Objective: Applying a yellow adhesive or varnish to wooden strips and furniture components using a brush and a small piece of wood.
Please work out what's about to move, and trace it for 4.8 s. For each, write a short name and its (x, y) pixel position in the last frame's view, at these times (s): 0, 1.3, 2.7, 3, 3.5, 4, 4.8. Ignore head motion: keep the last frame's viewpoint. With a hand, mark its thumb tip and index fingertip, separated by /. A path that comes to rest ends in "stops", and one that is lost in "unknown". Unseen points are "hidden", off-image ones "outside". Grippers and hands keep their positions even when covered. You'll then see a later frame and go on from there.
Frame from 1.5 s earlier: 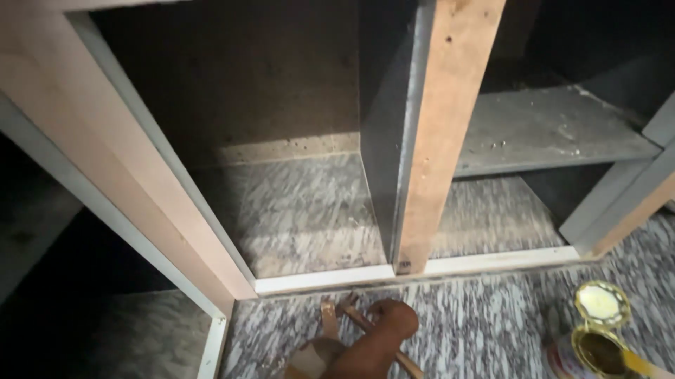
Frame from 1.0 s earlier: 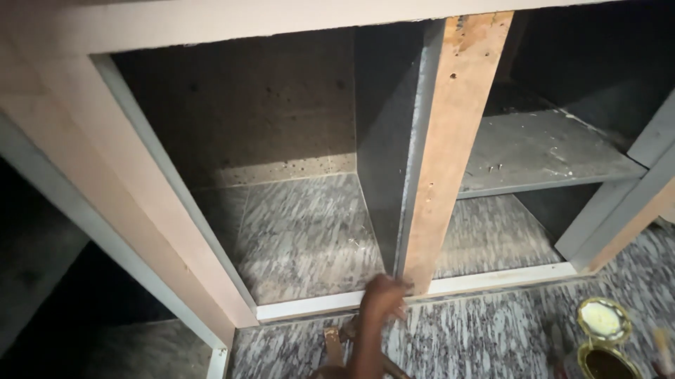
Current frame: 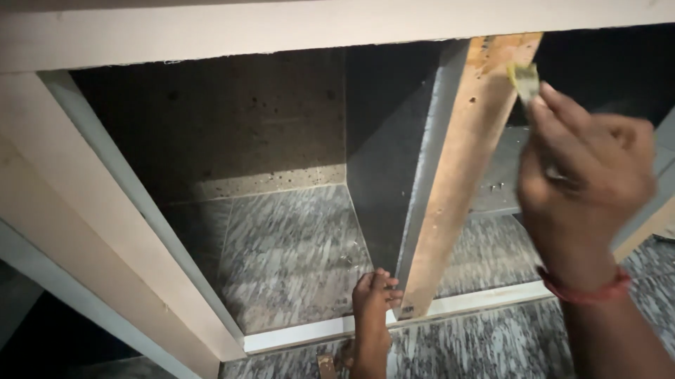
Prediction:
small flat glue spreader strip: (529, 95) (471, 192) (533, 113) (495, 114) (474, 161) (525, 101) (445, 223)
right hand: (538, 131)/(539, 106) (493, 225)/(475, 192) (556, 157)/(527, 128) (524, 153)/(494, 126) (476, 205)/(464, 173) (553, 155)/(521, 120) (450, 260)/(439, 228)

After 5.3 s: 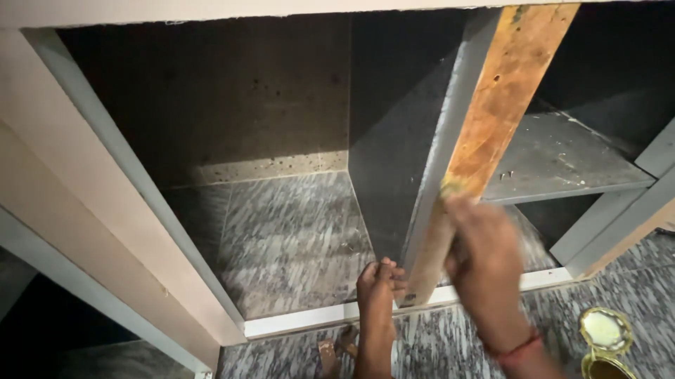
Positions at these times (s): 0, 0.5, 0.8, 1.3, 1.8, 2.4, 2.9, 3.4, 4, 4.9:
small flat glue spreader strip: (456, 194) (492, 98) (477, 145) (555, 66) (504, 119) (446, 207) (428, 248) (441, 220) (487, 123) (448, 237)
right hand: (466, 224)/(456, 195) (511, 145)/(493, 112) (474, 195)/(464, 162) (558, 115)/(540, 79) (524, 167)/(504, 137) (468, 252)/(452, 214) (447, 283)/(429, 248) (457, 254)/(443, 220) (514, 159)/(484, 134) (468, 265)/(450, 240)

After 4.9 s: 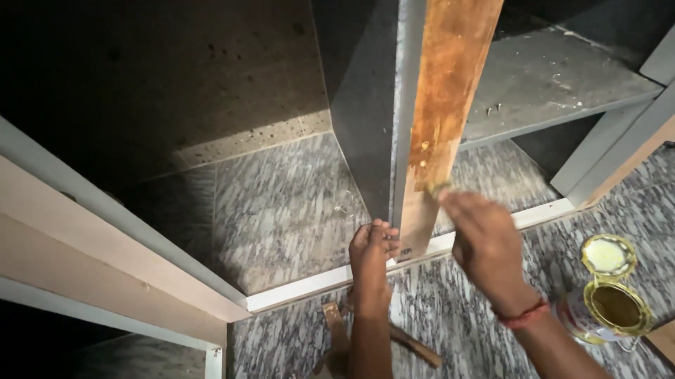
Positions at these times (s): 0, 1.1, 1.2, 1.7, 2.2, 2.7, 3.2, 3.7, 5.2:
small flat glue spreader strip: (441, 191) (422, 199) (428, 189) (422, 220) (445, 217) (480, 264) (612, 299) (643, 301) (456, 147)
left hand: (378, 224)/(387, 227) (377, 220)/(389, 225) (377, 220)/(387, 225) (376, 222)/(385, 225) (365, 224)/(372, 224) (389, 221)/(392, 218) (385, 222)/(385, 218) (389, 220)/(388, 217) (390, 216)/(394, 215)
right hand: (464, 218)/(443, 194) (444, 225)/(425, 200) (457, 215)/(433, 188) (444, 237)/(425, 210) (464, 245)/(445, 218) (493, 280)/(483, 263) (614, 305)/(614, 301) (647, 300)/(656, 301) (466, 178)/(453, 155)

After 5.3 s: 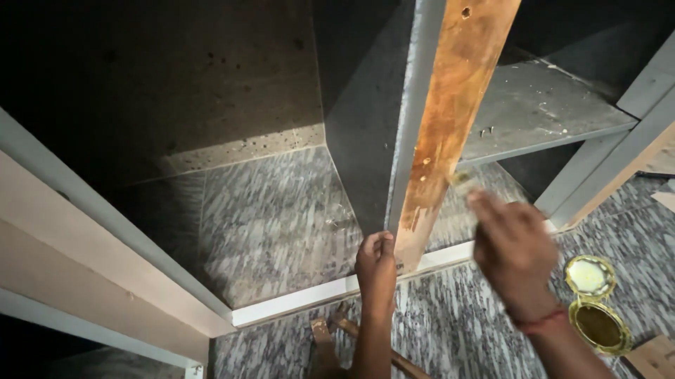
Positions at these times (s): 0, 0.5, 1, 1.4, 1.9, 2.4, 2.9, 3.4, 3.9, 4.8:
small flat glue spreader strip: (464, 186) (486, 71) (446, 167) (504, 86) (429, 233) (421, 246) (450, 94) (412, 222) (432, 203) (423, 184)
left hand: (389, 235)/(390, 233) (386, 238)/(389, 236) (388, 239)/(389, 236) (388, 240)/(387, 237) (384, 240)/(385, 235) (381, 241)/(381, 235) (377, 242)/(380, 239) (368, 242)/(374, 237) (366, 246)/(375, 240) (366, 250)/(375, 245)
right hand: (490, 208)/(476, 187) (509, 113)/(479, 100) (456, 203)/(442, 181) (526, 143)/(500, 116) (452, 262)/(437, 234) (430, 278)/(417, 250) (469, 145)/(451, 122) (421, 263)/(404, 235) (428, 247)/(420, 217) (426, 224)/(414, 195)

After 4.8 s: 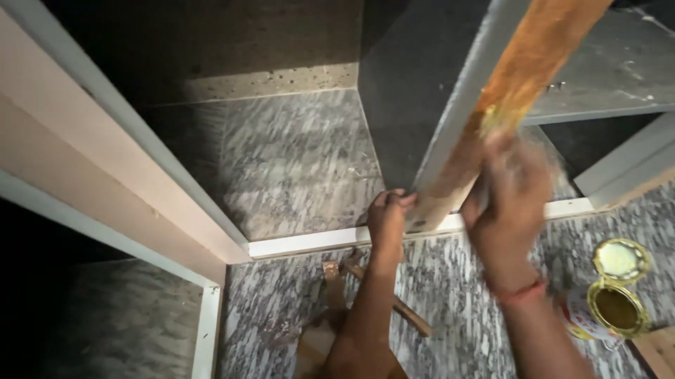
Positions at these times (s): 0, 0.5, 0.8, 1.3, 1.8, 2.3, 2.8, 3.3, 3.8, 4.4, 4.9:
small flat glue spreader strip: (499, 128) (429, 208) (508, 122) (447, 209) (482, 226) (598, 102) (487, 161) (595, 52) (457, 209) (446, 197) (647, 282)
left hand: (396, 195)/(405, 191) (393, 194)/(405, 187) (389, 193)/(399, 189) (383, 192)/(394, 190) (389, 189)/(398, 189) (393, 184)/(400, 184) (395, 183)/(403, 181) (394, 184)/(400, 180) (393, 184)/(400, 182) (390, 184)/(398, 181) (391, 180)/(388, 183)
right hand: (484, 177)/(487, 139) (435, 245)/(428, 213) (487, 174)/(494, 136) (448, 246)/(445, 214) (482, 240)/(472, 215) (606, 95)/(585, 100) (485, 197)/(477, 165) (570, 123)/(576, 83) (466, 244)/(456, 212) (446, 246)/(438, 216) (644, 290)/(647, 293)

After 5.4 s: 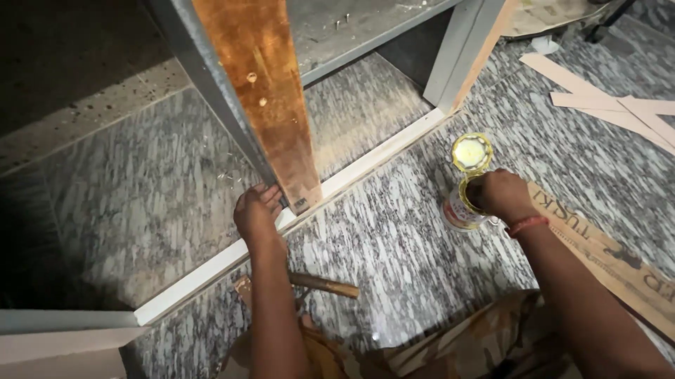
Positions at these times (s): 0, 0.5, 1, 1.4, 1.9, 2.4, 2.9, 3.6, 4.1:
small flat glue spreader strip: (477, 189) (506, 192) (417, 209) (348, 222) (316, 215) (308, 168) (332, 220) (327, 222) (324, 220)
right hand: (473, 193)/(479, 190) (533, 185)/(530, 186) unknown

